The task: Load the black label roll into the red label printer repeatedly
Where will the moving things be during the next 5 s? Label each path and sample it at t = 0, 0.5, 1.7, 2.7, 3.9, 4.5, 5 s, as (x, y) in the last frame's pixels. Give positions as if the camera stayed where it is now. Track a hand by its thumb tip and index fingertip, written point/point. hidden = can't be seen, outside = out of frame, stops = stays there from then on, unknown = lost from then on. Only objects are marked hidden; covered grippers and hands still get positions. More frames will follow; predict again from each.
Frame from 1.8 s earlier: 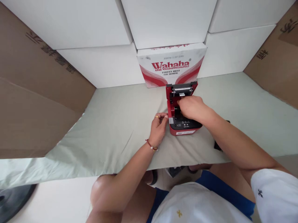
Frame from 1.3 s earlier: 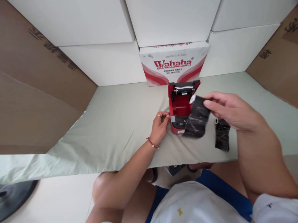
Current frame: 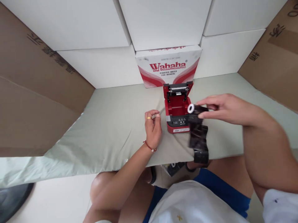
black label roll with shorter tail: (197, 122) (179, 109) (182, 119) (182, 119) (179, 114) (189, 110) (215, 135)
red and black label printer lid: (178, 90) (178, 90) (178, 104) (179, 90) stops
left hand: (157, 114)/(159, 113) (179, 129)/(183, 120) (179, 131)/(187, 125) (166, 117)/(160, 108) (169, 117)/(165, 110) stops
right hand: (199, 115)/(193, 108) (179, 106)/(175, 103) (193, 113)/(182, 111) (192, 128)/(184, 121) (181, 108)/(179, 109) (195, 107)/(194, 102) (206, 125)/(204, 123)

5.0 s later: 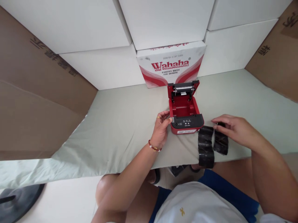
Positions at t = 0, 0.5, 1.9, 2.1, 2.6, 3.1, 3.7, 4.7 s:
black label roll with longer tail: (206, 146) (213, 128) (185, 115) (185, 115) (185, 115) (185, 115) (185, 115) (181, 112)
red and black label printer lid: (183, 90) (183, 90) (183, 96) (182, 101) (184, 104) (182, 90) stops
left hand: (172, 117)/(168, 112) (172, 117)/(168, 113) (187, 134)/(192, 127) (186, 134)/(193, 126) (185, 134)/(193, 125) (171, 117)/(166, 107) (172, 120)/(163, 105) (173, 118)/(167, 110)
right hand: (212, 126)/(209, 123) (215, 119)/(211, 110) (195, 88)/(187, 88) (200, 106)/(189, 104) (199, 113)/(188, 111) (201, 130)/(189, 127) (199, 130)/(190, 128) (186, 110)/(182, 108)

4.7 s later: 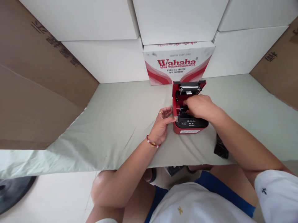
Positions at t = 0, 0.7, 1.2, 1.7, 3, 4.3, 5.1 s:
black label roll with longer tail: (185, 112) (217, 135) (210, 149) stops
black label roll with shorter tail: (221, 147) (224, 142) (225, 139) (216, 135) (226, 138) stops
left hand: (177, 118)/(170, 109) (177, 118)/(170, 109) (177, 118)/(171, 110) (177, 117)/(172, 112) (194, 138)/(204, 129) (176, 117)/(170, 106) (177, 119)/(167, 103)
right hand: (189, 110)/(186, 108) (218, 125)/(214, 123) (226, 129)/(223, 126) (223, 134)/(215, 123) (203, 78)/(201, 71) (199, 120)/(191, 115) (207, 131)/(199, 128)

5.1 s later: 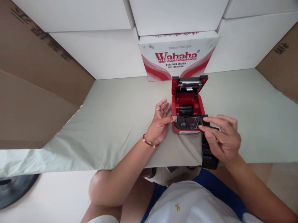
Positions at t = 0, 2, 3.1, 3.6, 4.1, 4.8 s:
black label roll with longer tail: (209, 156) hidden (187, 110) stops
red and black label printer lid: (189, 84) (189, 84) (189, 84) (189, 91) (188, 101) (190, 85)
left hand: (176, 118)/(166, 101) (172, 113)/(169, 110) (195, 133)/(197, 127) (189, 131)/(195, 125) (187, 130)/(190, 117) (177, 115)/(174, 105)

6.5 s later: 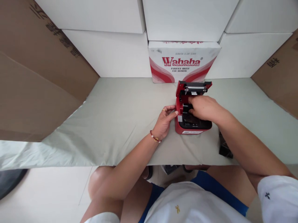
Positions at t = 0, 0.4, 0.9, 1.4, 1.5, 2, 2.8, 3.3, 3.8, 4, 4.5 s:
black label roll with longer tail: (188, 111) (222, 129) (210, 148) stops
black label roll with shorter tail: (225, 146) (225, 146) (225, 137) (231, 139) (205, 125) (189, 110) (226, 145) stops
red and black label printer lid: (193, 89) (193, 89) (193, 89) (193, 89) (193, 89) (193, 89) (192, 99) (195, 103) (195, 88) stops
left hand: (179, 111)/(175, 107) (179, 111)/(175, 108) (179, 111)/(174, 108) (179, 110)/(173, 109) (178, 110)/(171, 108) (192, 128)/(198, 121) (193, 133)/(200, 128) (184, 122)/(188, 109) (180, 116)/(173, 101) (179, 117)/(170, 99) (179, 119)/(172, 100)
right hand: (190, 109)/(189, 107) (226, 122)/(221, 119) (227, 126)/(226, 124) (227, 127)/(217, 117) (207, 117)/(201, 109) (190, 107)/(186, 102) (209, 102)/(197, 101) (208, 113)/(195, 114) (211, 122)/(197, 125) (211, 123)/(198, 124) (206, 127)/(197, 127)

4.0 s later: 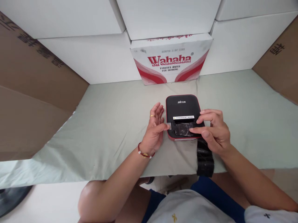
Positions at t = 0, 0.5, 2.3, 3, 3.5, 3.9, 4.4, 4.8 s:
black label roll with longer tail: (205, 159) (205, 159) hidden (181, 116) (186, 127) stops
red and black label printer lid: (183, 107) (183, 107) (183, 107) (183, 107) (181, 91) (182, 107) stops
left hand: (170, 123)/(160, 103) (171, 125)/(162, 104) (168, 118)/(165, 115) (184, 142)/(193, 139) (185, 142)/(195, 139) (183, 141)/(195, 138) (163, 122)/(170, 112) (168, 122)/(164, 110)
right hand: (204, 131)/(189, 132) (197, 135)/(188, 136) unknown

